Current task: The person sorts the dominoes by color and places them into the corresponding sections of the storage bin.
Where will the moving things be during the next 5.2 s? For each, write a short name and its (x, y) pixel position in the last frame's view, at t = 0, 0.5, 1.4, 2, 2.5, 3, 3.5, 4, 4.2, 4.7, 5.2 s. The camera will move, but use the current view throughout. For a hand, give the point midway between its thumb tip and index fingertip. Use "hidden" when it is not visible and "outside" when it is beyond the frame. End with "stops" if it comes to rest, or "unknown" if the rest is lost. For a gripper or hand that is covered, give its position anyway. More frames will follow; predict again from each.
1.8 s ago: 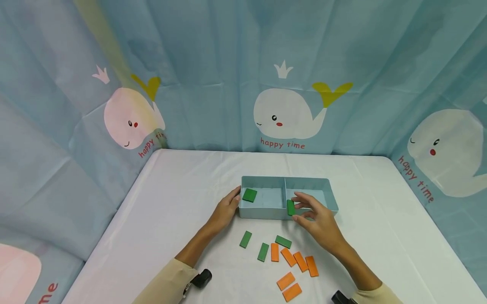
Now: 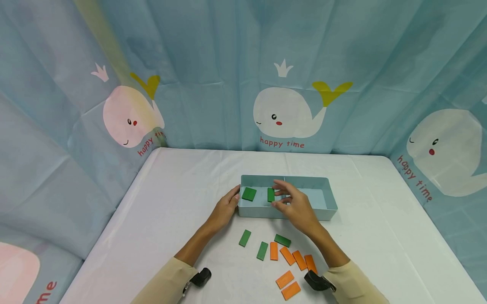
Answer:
green domino: (271, 195) (267, 193) (260, 193) (258, 194) stops
right hand: (268, 193) (264, 190) (255, 189) (252, 191) (254, 190) (252, 190) (255, 187) (261, 191) (264, 196) (270, 214) (274, 226)

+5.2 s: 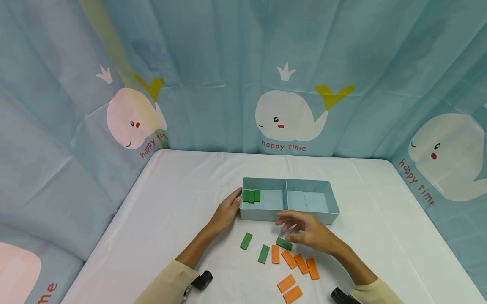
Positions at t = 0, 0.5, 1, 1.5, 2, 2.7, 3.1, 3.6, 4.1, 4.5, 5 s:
green domino: (284, 244) (283, 245) (284, 248) (284, 248) (283, 247) (281, 243) (279, 238) (279, 230) (276, 217) (273, 210) (268, 204)
right hand: (276, 229) (282, 239) (281, 245) (277, 247) (277, 248) (275, 241) (274, 236) (273, 228) (271, 215) (268, 208) (263, 202)

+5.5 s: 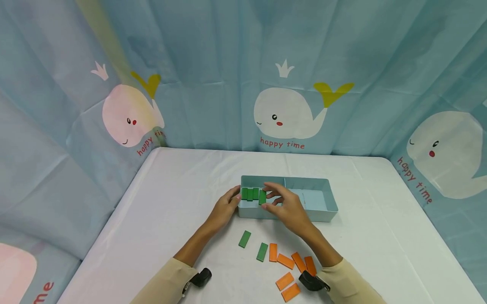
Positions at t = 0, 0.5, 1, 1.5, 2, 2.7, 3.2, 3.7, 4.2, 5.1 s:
green domino: (263, 198) (258, 196) (255, 197) (251, 199) (248, 201) (245, 203) stops
right hand: (257, 196) (253, 193) (249, 192) (245, 195) (242, 197) (241, 198) (243, 196) (248, 195) (255, 198) (262, 222)

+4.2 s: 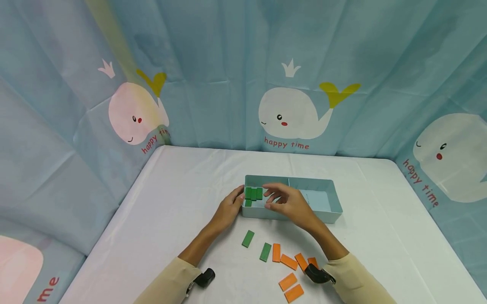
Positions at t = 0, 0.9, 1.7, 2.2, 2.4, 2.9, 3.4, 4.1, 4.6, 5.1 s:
green domino: (266, 252) (266, 252) (266, 252) (266, 252) (265, 252) (262, 250) (261, 250) (261, 249) (262, 247) (266, 236)
right hand: (259, 198) (266, 222) (264, 238) (259, 239) (259, 240) (257, 241) (254, 245) (254, 247) (255, 245) (260, 233)

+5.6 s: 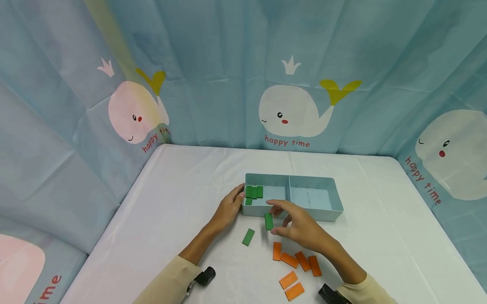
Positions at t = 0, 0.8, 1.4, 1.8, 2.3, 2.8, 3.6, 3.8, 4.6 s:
green domino: (269, 221) (269, 203) (264, 195) (262, 193) (260, 194) (258, 197) (257, 202) stops
right hand: (264, 219) (265, 200) (260, 192) (258, 191) (255, 192) (253, 194) (252, 195) (252, 195) (254, 190)

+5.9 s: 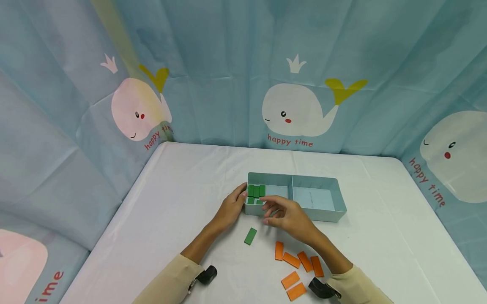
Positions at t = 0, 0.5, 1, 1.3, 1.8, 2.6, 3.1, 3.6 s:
right hand: (256, 212) (253, 221) (249, 229) (248, 229) (245, 229) (240, 235) stops

